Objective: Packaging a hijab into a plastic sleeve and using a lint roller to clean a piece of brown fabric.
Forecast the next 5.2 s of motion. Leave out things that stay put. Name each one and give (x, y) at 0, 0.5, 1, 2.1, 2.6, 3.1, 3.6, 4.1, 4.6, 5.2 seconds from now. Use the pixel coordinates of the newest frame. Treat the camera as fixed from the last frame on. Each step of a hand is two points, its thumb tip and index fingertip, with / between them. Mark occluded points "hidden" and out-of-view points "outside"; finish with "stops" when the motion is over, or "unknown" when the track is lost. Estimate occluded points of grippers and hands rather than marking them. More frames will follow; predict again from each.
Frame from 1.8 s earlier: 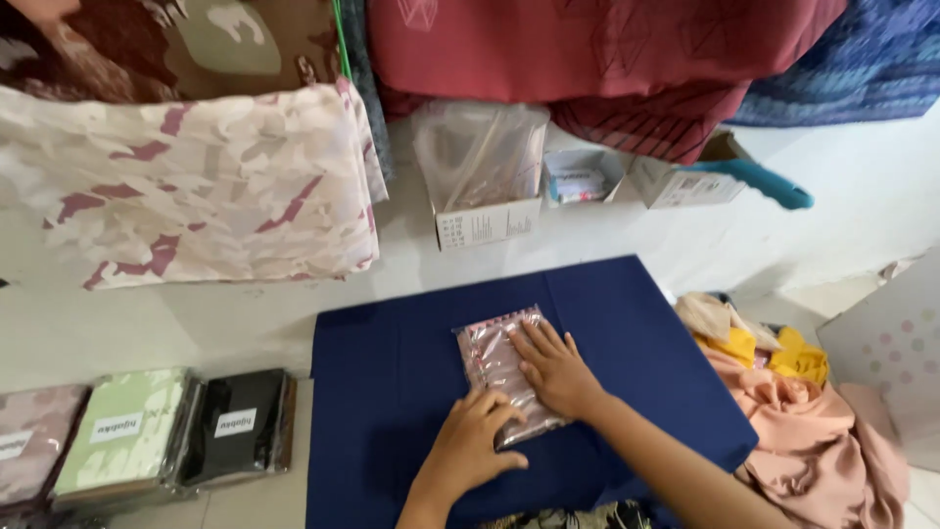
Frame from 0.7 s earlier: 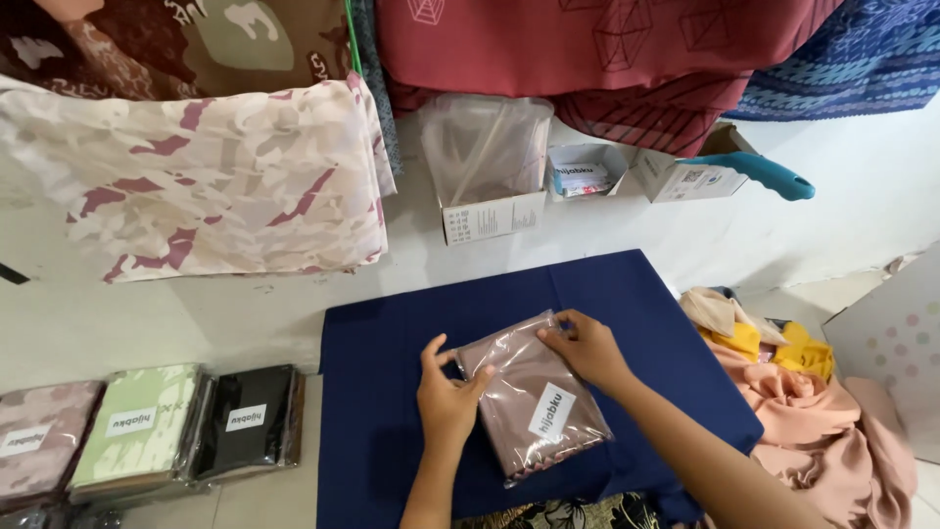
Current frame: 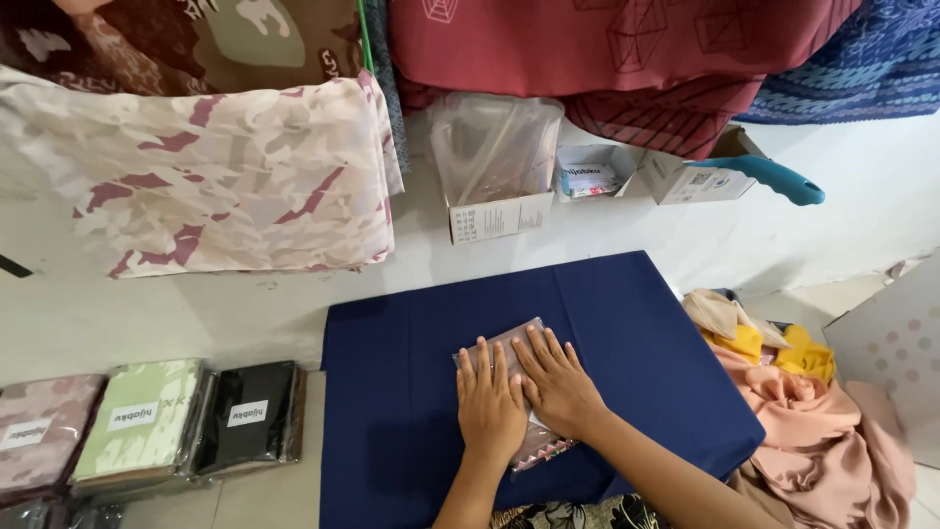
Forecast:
mauve hijab in plastic sleeve: (519, 394) (523, 399) (533, 401) (197, 409) (240, 405) (244, 402) (240, 406) (235, 403) (240, 402) (230, 404)
left hand: (517, 377)/(498, 343) (518, 383)/(499, 348) (513, 367)/(505, 344) (171, 432)/(167, 424) (225, 418)/(219, 424) (227, 413)/(230, 413) (220, 447)/(206, 473) (252, 429)/(223, 424) (265, 426)/(221, 421) (233, 478)/(201, 449)
right hand: (521, 379)/(515, 340) (521, 383)/(517, 344) (542, 369)/(542, 327) (551, 378)/(546, 344) (553, 380)/(547, 344) (552, 377)/(546, 342) (551, 379)/(544, 343) (553, 377)/(546, 342) (551, 377)/(544, 341) (619, 391)/(608, 356)

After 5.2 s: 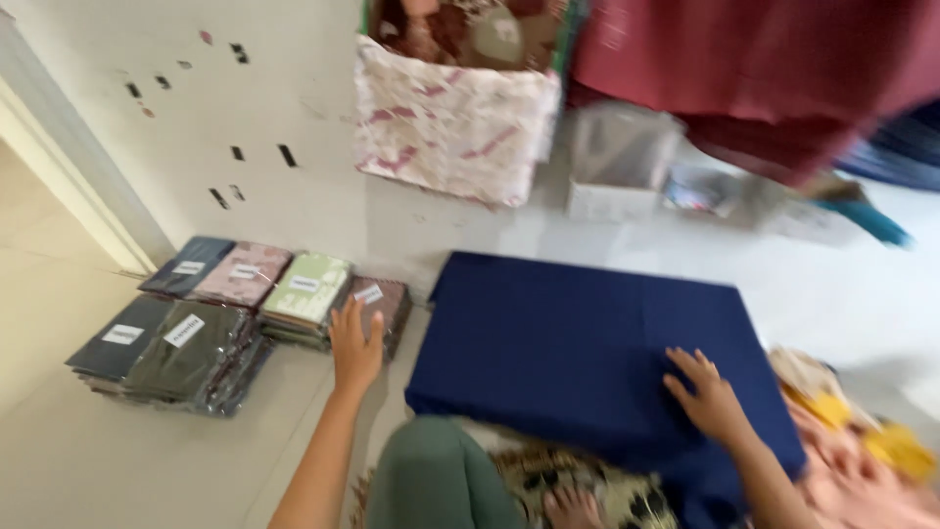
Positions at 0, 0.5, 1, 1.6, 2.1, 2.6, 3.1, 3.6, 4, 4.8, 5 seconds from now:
brown fabric: hidden hidden hidden hidden (866, 486) outside outside outside outside (874, 495) (874, 480)
yellow fabric: (867, 433) (867, 433) (867, 433) (867, 433) (867, 433) (867, 433) (867, 433) (816, 425) (880, 383) (841, 413) (841, 413)
peach fabric: (852, 478) (852, 478) (852, 478) (852, 478) (852, 478) (825, 442) outside outside stops
left hand: (378, 317)/(362, 297) (490, 339)/(484, 316) (653, 319)/(640, 295) (657, 311)/(644, 296) (647, 306)/(636, 292) (624, 327)/(618, 306) (562, 310)/(563, 293) (544, 308)/(550, 290) (551, 315)/(557, 297) (551, 319)/(558, 303) (559, 327)/(566, 310)
right hand: (668, 380)/(667, 350) (856, 472)/(861, 435) (825, 413)/(829, 427) (715, 439)/(715, 428) outside (766, 478)/(810, 430) outside (789, 459)/(796, 437) (924, 410)/outside outside outside

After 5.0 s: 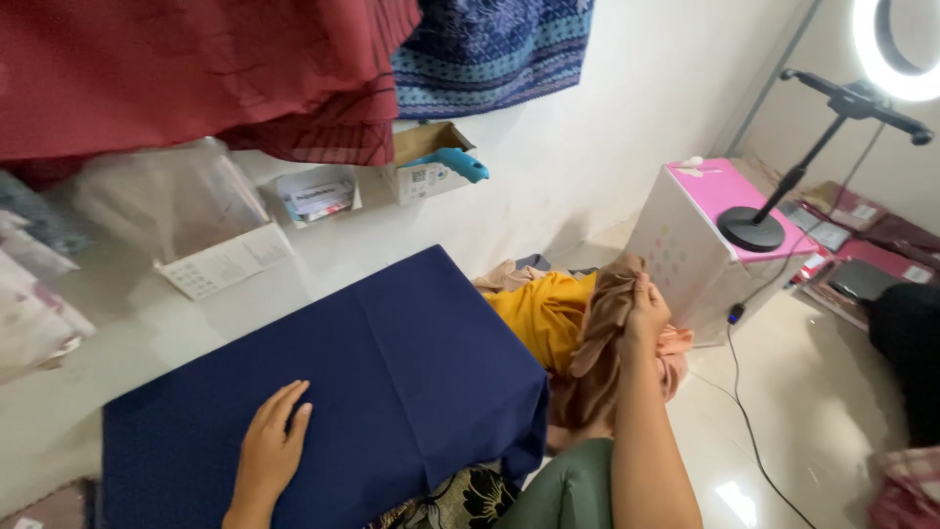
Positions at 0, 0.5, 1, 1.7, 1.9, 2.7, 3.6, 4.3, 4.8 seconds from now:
brown fabric: (599, 345) (424, 360) (431, 380) (342, 421) (320, 435) outside outside (393, 502) (405, 480)
dusty pink fabric: (665, 382) (572, 371) (610, 394) stops
left hand: (305, 409)/(305, 383) (352, 418)/(364, 372) (341, 403)/(333, 389) (182, 438)/(198, 431) (176, 440)/(207, 431) (295, 419)/(324, 406) (312, 520)/(315, 492) outside outside
right hand: (643, 277)/(630, 286) (415, 384)/(397, 354) (484, 391)/(471, 337) (458, 403)/(447, 341) (435, 421)/(420, 401) (329, 491)/(325, 422) (428, 349)/(428, 354) (503, 304)/(511, 297) (554, 300)/(571, 287)

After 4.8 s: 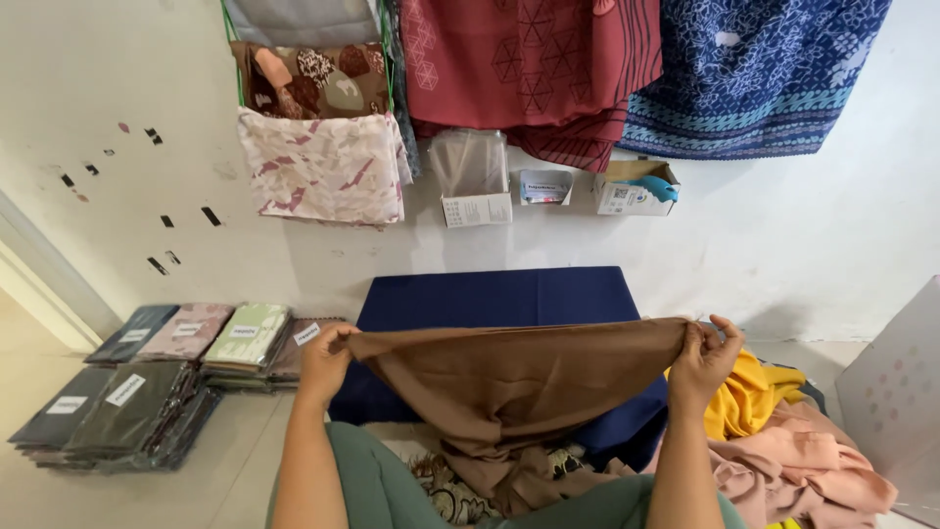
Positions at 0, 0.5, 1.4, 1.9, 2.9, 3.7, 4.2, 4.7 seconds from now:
brown fabric: (511, 389) (539, 438) (497, 419) (489, 318) (485, 336) (490, 355) stops
left hand: (357, 338)/(359, 331) (478, 446)/(462, 451) (382, 377)/(392, 371) (342, 239)/(344, 248) (354, 311)/(348, 329) (377, 391)/(366, 412) (350, 389)/(337, 406) (373, 386)/(366, 415)
right hand: (697, 322)/(718, 316) (662, 331)/(660, 317) (725, 330)/(730, 317) (666, 221)/(675, 211) (630, 300)/(629, 312) (586, 394)/(603, 421) (621, 378)/(636, 385) (639, 385)/(652, 375)

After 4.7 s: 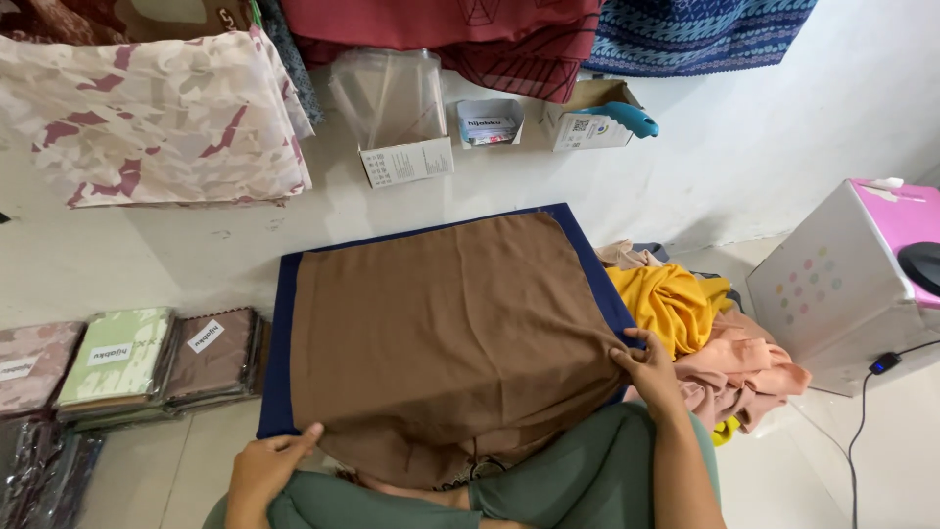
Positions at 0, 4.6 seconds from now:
brown fabric: (448, 341) (446, 316)
left hand: (316, 422)/(313, 454) (252, 366)/(248, 353)

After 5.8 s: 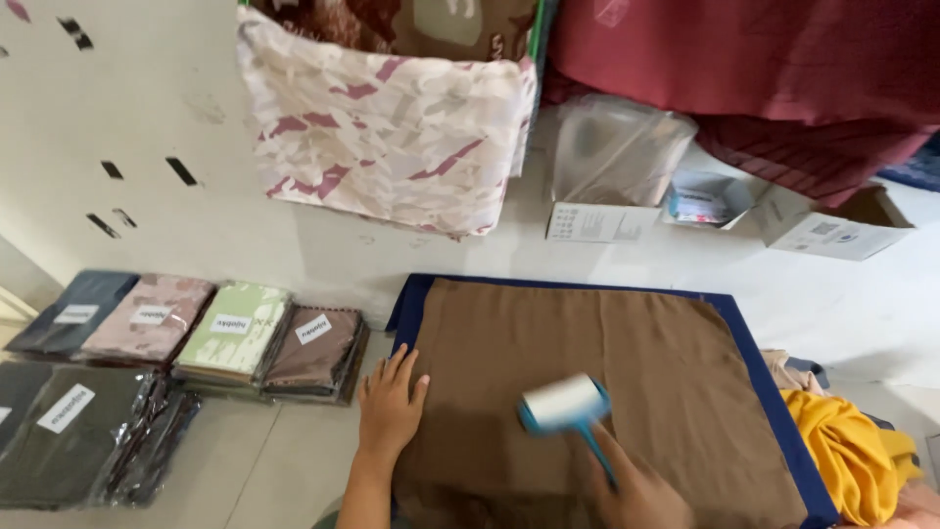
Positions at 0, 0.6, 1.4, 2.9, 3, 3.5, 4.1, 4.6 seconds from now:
blue lint roller: (573, 417) (578, 438) (592, 350) (710, 354) (698, 315) (778, 522) (731, 304) (647, 444)
left hand: (425, 380)/(416, 353) (425, 382)/(414, 355) (472, 398)/(462, 362) (468, 396)/(454, 363) (468, 397)/(454, 364) (468, 399)/(456, 364) (468, 397)/(457, 363) (389, 375)/(400, 360)
right hand: (575, 441)/(577, 403) (599, 486)/(599, 452) (600, 399)/(607, 364) (718, 395)/(727, 370) (703, 350)/(709, 327) outside (733, 323)/(744, 308) (705, 452)/(679, 424)

